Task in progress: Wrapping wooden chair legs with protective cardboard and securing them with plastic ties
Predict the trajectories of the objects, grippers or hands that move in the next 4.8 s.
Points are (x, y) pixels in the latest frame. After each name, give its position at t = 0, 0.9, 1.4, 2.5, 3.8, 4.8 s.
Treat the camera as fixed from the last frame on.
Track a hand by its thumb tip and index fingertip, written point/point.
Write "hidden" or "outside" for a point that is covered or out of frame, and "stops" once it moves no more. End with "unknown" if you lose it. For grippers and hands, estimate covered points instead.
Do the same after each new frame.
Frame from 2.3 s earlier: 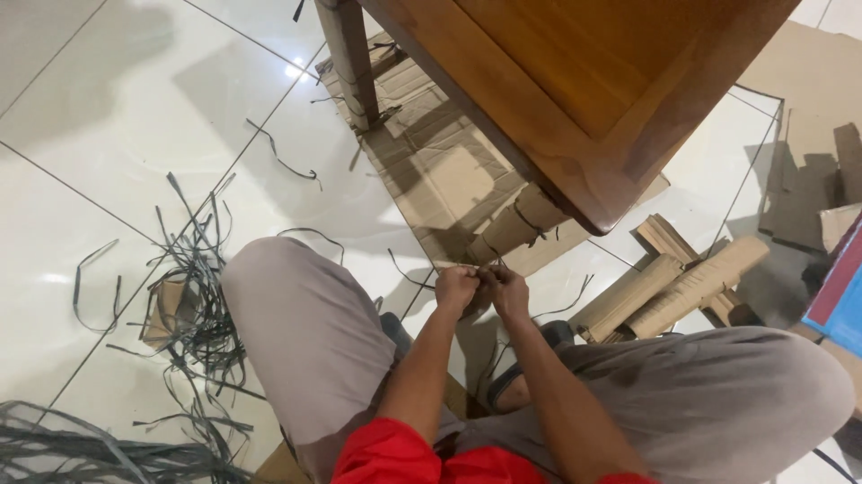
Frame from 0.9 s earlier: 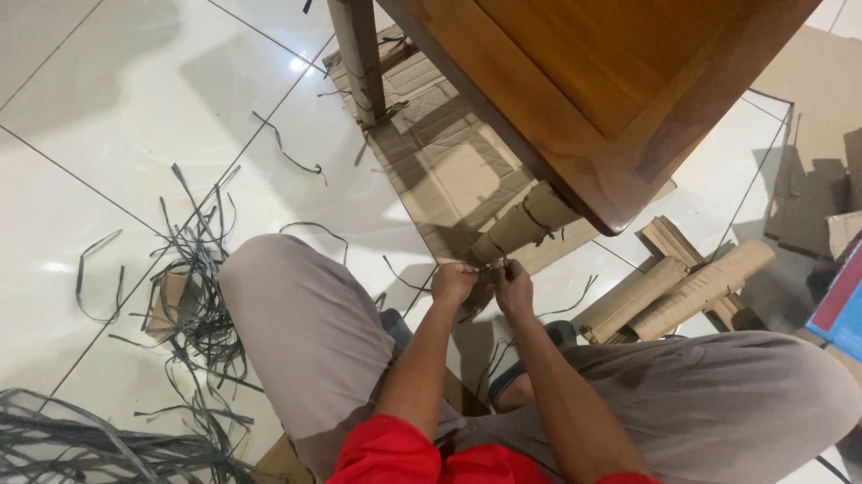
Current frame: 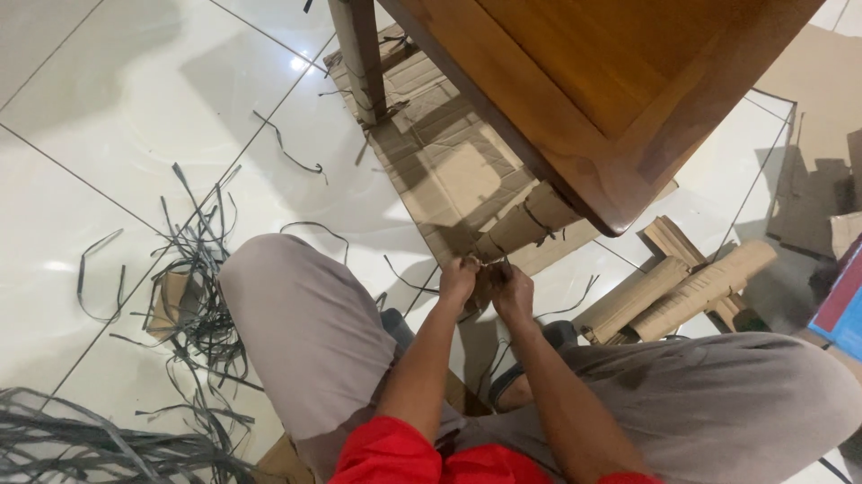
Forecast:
left hand: (471, 262)/(476, 262) (477, 271)/(483, 262) (478, 264)/(480, 263) (480, 256)/(478, 254) (469, 257)/(463, 246) (468, 255)/(471, 245)
right hand: (489, 277)/(495, 272) (490, 274)/(488, 271) (496, 273)/(494, 266) (508, 266)/(514, 267) (514, 264)/(521, 262) (500, 259)/(507, 264)

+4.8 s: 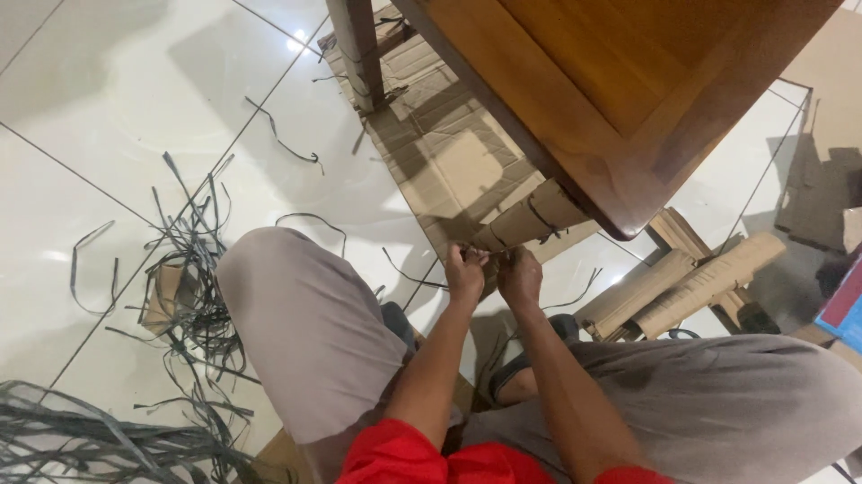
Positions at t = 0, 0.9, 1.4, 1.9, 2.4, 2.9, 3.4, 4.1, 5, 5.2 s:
left hand: (469, 250)/(472, 240) (476, 256)/(479, 259) (480, 251)/(481, 250) (489, 254)/(485, 258) (488, 254)/(488, 262) (487, 255)/(487, 262) (486, 253)/(487, 268) (487, 255)/(482, 260) (490, 261)/(487, 257) (489, 260)/(489, 256)
right hand: (501, 255)/(509, 259) (495, 261)/(498, 257) (494, 264)/(495, 260) (495, 262)/(496, 259) (497, 256)/(506, 260) (495, 261)/(500, 260) (496, 259)/(502, 259) (491, 270)/(492, 264) (497, 262)/(494, 258) (496, 261)/(496, 256)

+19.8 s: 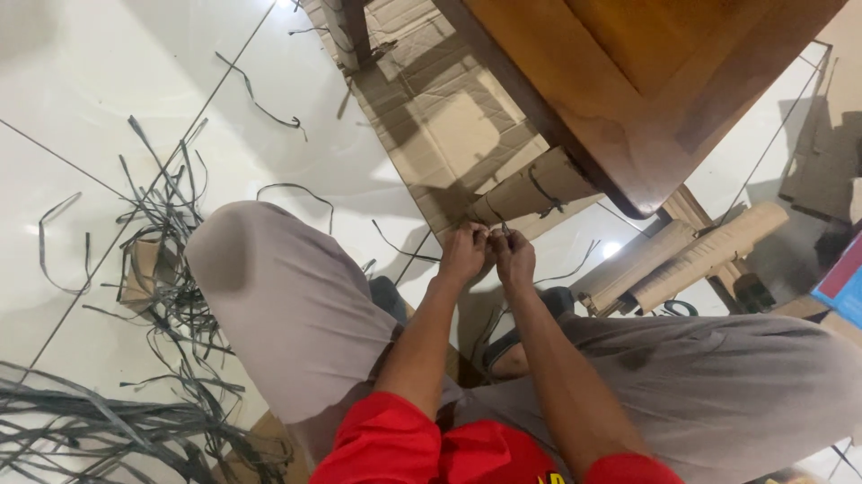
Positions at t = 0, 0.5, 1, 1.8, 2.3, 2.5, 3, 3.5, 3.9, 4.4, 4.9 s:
left hand: (482, 233)/(483, 235) (483, 231)/(481, 236) (478, 226)/(476, 235) (459, 199)/(456, 201) (484, 226)/(472, 226) (484, 227)/(474, 227) (456, 192)/(457, 192) (476, 191)/(487, 192) (479, 173)/(489, 173) (439, 83)/(434, 68) outside
right hand: (493, 230)/(494, 239) (503, 227)/(502, 232) (509, 229)/(506, 234) (522, 221)/(520, 227) (510, 231)/(509, 237) (514, 230)/(507, 238) (527, 227)/(526, 237) (550, 207)/(547, 216) (602, 186)/(593, 193) (737, 140)/(745, 109) (686, 143)/(750, 107)

